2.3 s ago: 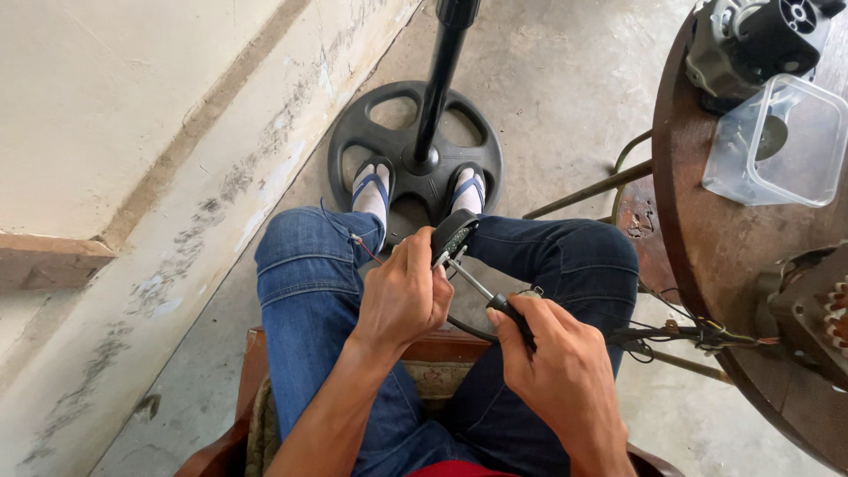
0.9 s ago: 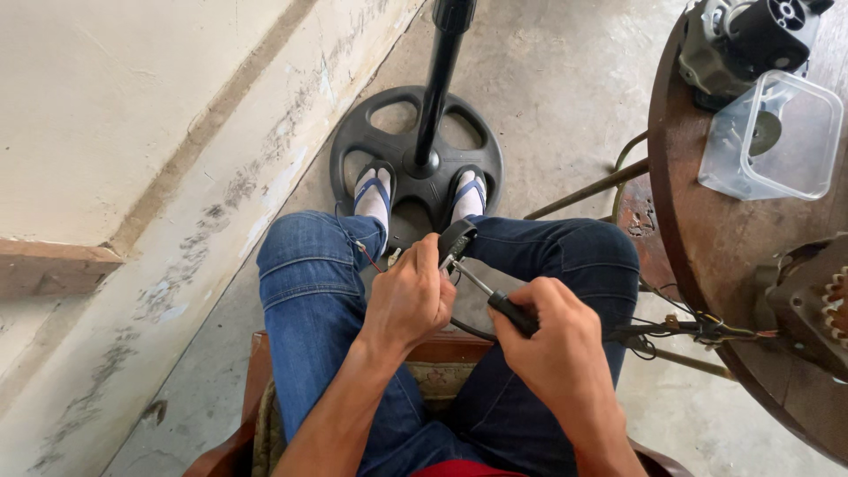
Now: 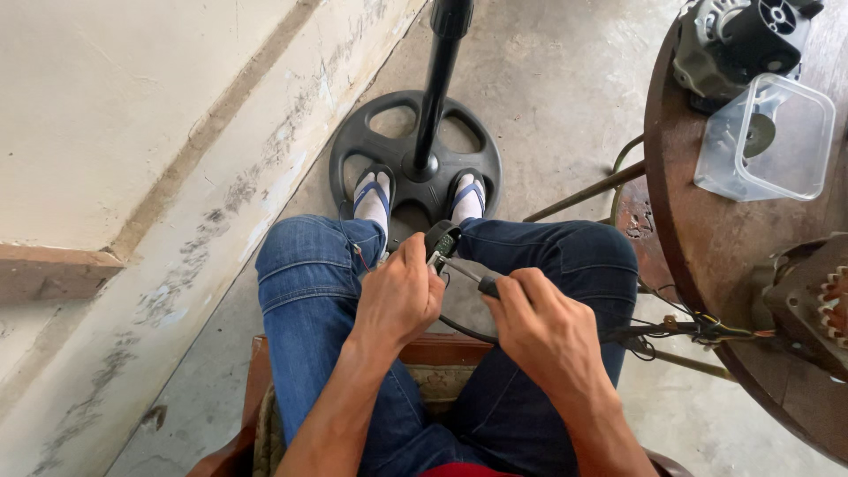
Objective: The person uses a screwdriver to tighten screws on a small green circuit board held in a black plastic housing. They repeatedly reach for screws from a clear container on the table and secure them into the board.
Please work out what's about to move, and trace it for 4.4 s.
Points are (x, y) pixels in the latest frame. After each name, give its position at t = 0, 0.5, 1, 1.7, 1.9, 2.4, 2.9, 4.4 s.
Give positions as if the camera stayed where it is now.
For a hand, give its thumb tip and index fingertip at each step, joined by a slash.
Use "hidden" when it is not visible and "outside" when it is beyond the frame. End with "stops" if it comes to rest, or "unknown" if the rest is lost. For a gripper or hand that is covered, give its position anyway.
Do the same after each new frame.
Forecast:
black-handled screwdriver: (486, 285) (493, 284) (496, 317) (495, 309) (500, 308) (489, 312) (488, 304) (501, 299)
right hand: (487, 300)/(502, 290) (490, 296)/(512, 277) (507, 335)/(514, 315) (498, 324)/(514, 310) (498, 318)/(514, 311) (493, 326)/(511, 310) (488, 319)/(508, 307) (505, 311)/(522, 296)

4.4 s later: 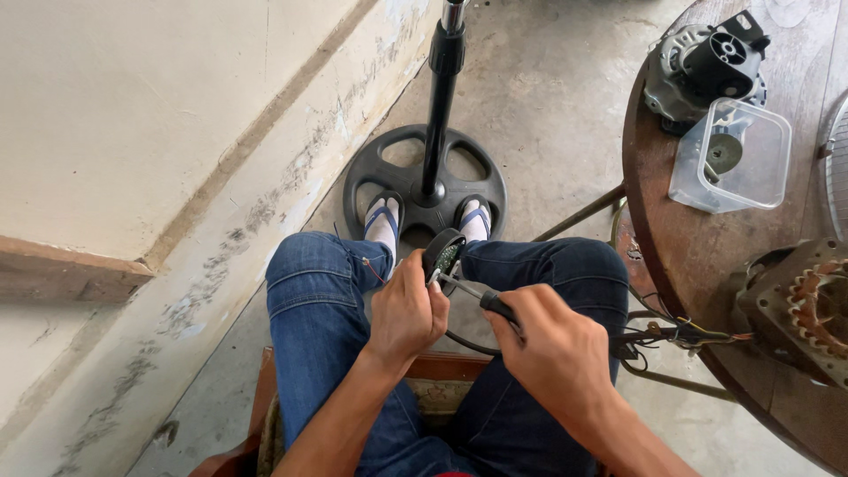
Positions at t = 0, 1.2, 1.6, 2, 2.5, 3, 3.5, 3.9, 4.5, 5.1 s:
black-handled screwdriver: (488, 301) (488, 310) (494, 309) (491, 312) (491, 314) (500, 314) (488, 313) stops
green circuit board in black housing: (443, 258) (443, 261) (450, 263) (448, 264) (452, 265) (457, 273) (449, 270) (454, 273) stops
left hand: (433, 281)/(422, 250) (434, 286)/(421, 251) (440, 289)/(431, 254) (439, 289)/(429, 254) (440, 292)/(430, 256) (446, 298)/(437, 261) (438, 296)/(431, 256) (441, 298)/(434, 262) stops
right hand: (491, 313)/(506, 298) (492, 319)/(506, 318) (493, 323)/(513, 312) (496, 310)/(510, 321) (500, 332)/(503, 322) (498, 319)/(515, 317) (485, 325)/(504, 329) (495, 313)/(510, 320) (492, 331)/(499, 330) (489, 320)/(502, 317)

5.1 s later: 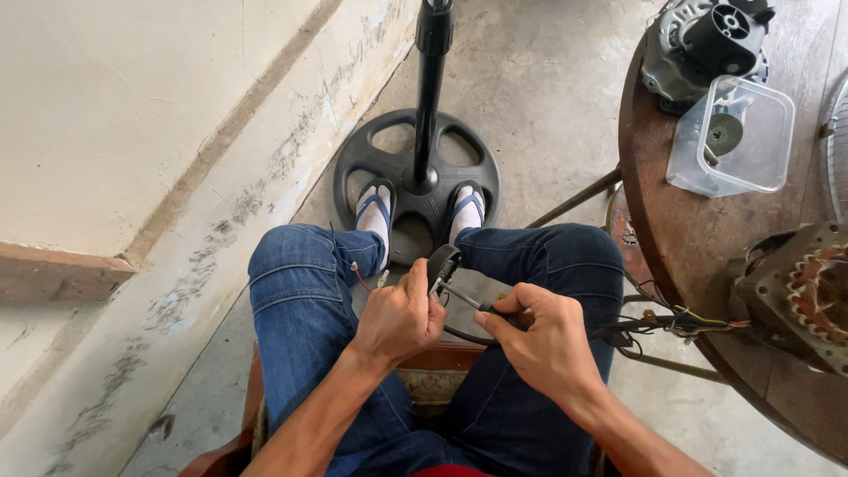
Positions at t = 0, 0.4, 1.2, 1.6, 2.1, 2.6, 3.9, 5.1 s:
black-handled screwdriver: (484, 310) (488, 311) (481, 314) (483, 314) (486, 313) (514, 272) (465, 264) (448, 317)
green circuit board in black housing: (443, 270) (447, 274) (441, 272) (443, 275) (444, 275) (451, 272) (431, 274) (394, 271)
left hand: (430, 297)/(419, 259) (435, 300)/(424, 261) (429, 298)/(419, 260) (429, 301)/(420, 262) (434, 301)/(423, 262) (439, 266)/(445, 246) (428, 284)/(430, 256) (362, 271)/(408, 229)
right hand: (481, 315)/(495, 311) (485, 315)/(502, 315) (478, 326)/(497, 330) (480, 320)/(496, 319) (485, 312)/(498, 319) (508, 276)/(514, 277) (455, 271)/(458, 261) (446, 326)/(449, 297)

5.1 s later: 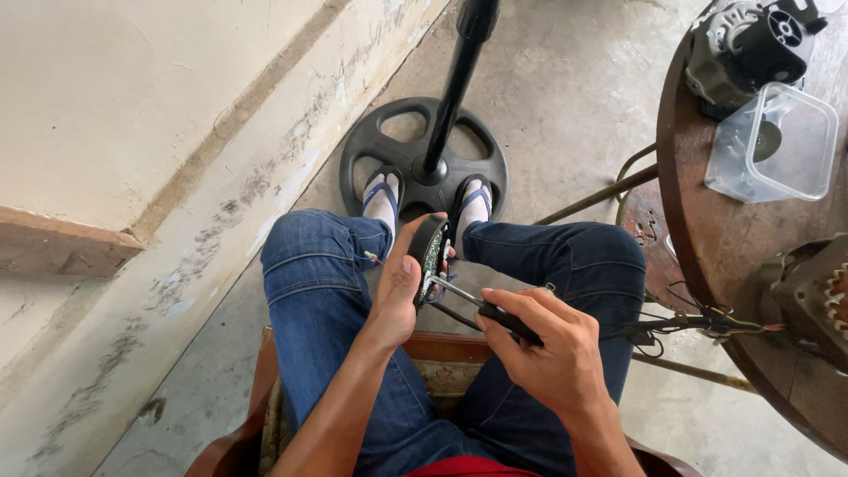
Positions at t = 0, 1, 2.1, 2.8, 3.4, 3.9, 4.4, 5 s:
black-handled screwdriver: (486, 309) (485, 325) (482, 342) (487, 265) (468, 267) (492, 262) (495, 269) (501, 264)
green circuit board in black housing: (431, 260) (430, 271) (439, 277) (435, 270) stops
left hand: (404, 258)/(442, 218) (401, 256)/(453, 231) (408, 260)/(466, 243) (386, 234)/(462, 233) (391, 236)/(463, 236) (389, 237)/(459, 233) (445, 258)/(454, 257) (443, 261)/(454, 259)
right hand: (483, 318)/(488, 289) (483, 338)/(487, 305) (480, 343)/(475, 325) (458, 285)/(480, 265) (453, 272)/(461, 262) (476, 272)/(478, 257) (479, 280)/(478, 271) (503, 274)/(483, 268)

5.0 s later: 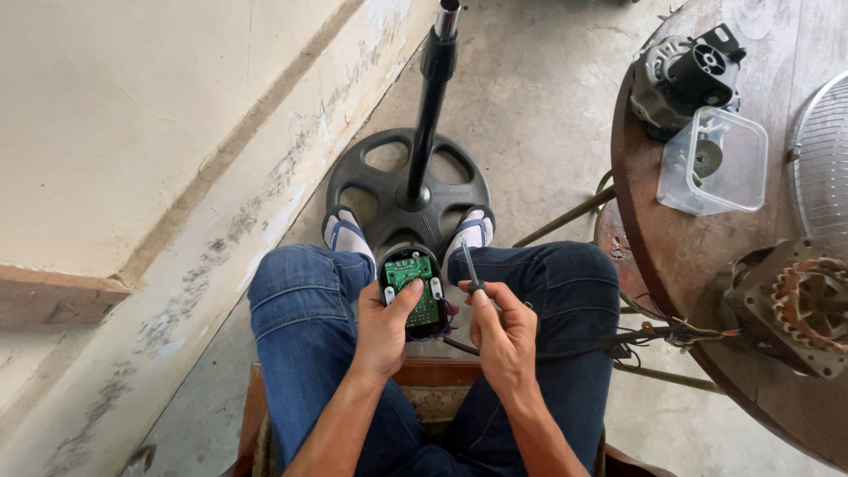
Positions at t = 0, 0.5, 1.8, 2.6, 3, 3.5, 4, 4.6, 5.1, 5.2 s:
black-handled screwdriver: (476, 284) (471, 265) (542, 230) (553, 251) (544, 258) (531, 265) stops
green circuit board in black housing: (413, 291) (439, 301) (521, 276) (531, 301) (525, 301) (512, 312) stops
clear plastic container: (714, 162) (714, 162) (714, 162) (714, 162) (714, 162) (713, 177) (706, 182) (685, 196) (702, 194) (698, 197)
dark round gear disc: (705, 158) (705, 158) (705, 158) (705, 158) (705, 158) hidden hidden hidden (693, 191) (691, 193)
left hand: (419, 283)/(431, 280) (445, 294)/(457, 289) (529, 260)/(542, 257) (543, 284)/(552, 287) (531, 289)/(542, 290) (519, 298)/(528, 297) stops
right hand: (478, 293)/(460, 288) (466, 285)/(461, 276) (669, 178)/(691, 176) (687, 215)/(682, 222) (670, 219)/(667, 221) (656, 212)/(660, 221) (699, 194)/(701, 204) (675, 197)/(659, 192) (714, 199)/(722, 201) (718, 201)/(730, 210)

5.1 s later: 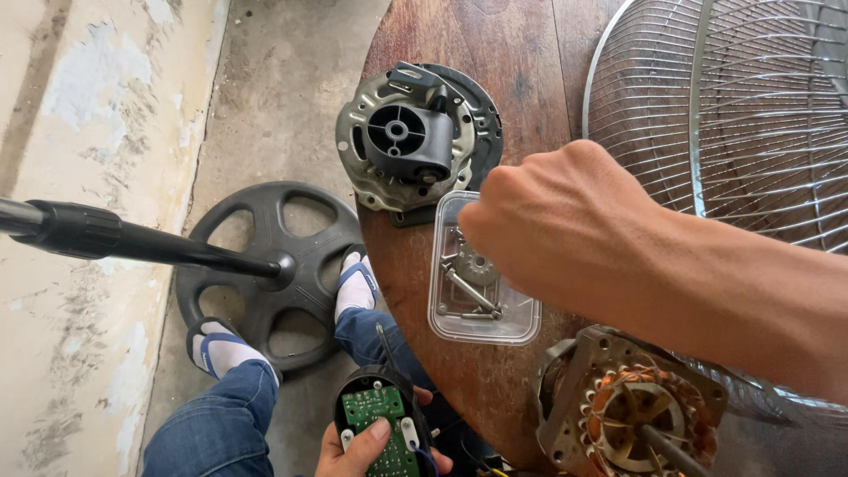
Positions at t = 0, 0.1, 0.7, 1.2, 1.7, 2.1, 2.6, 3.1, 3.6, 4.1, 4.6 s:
black-handled screwdriver: (391, 359) (390, 360) (389, 361) (390, 362) (393, 362) (392, 363) (392, 363) (395, 363) (397, 364) (390, 359) (326, 384)
green circuit board in black housing: (379, 429) (380, 429) (379, 431) (378, 430) (381, 429) (381, 432) (382, 432) (383, 430) (386, 430) (384, 436) (335, 465)
dark round gear disc: (477, 262) (478, 262) hidden hidden hidden (454, 232) stops
left hand: (376, 423)/(406, 391) (377, 423)/(408, 391) (375, 421)/(403, 390) (377, 424)/(405, 392) (379, 423)/(405, 390) (381, 423)/(406, 388) (380, 426)/(409, 390) (382, 425)/(408, 389) (385, 421)/(409, 389) (378, 419)/(406, 392) (325, 454)/(369, 420)
right hand: (522, 236)/(533, 235) (530, 233)/(547, 242) (492, 184)/(511, 193) (501, 205)/(502, 216) (492, 221)/(492, 223) (499, 288)/(507, 283) (507, 281)/(500, 283) (519, 267)/(511, 275) (511, 282)/(499, 286) (509, 273)/(493, 262) outside/(430, 464)

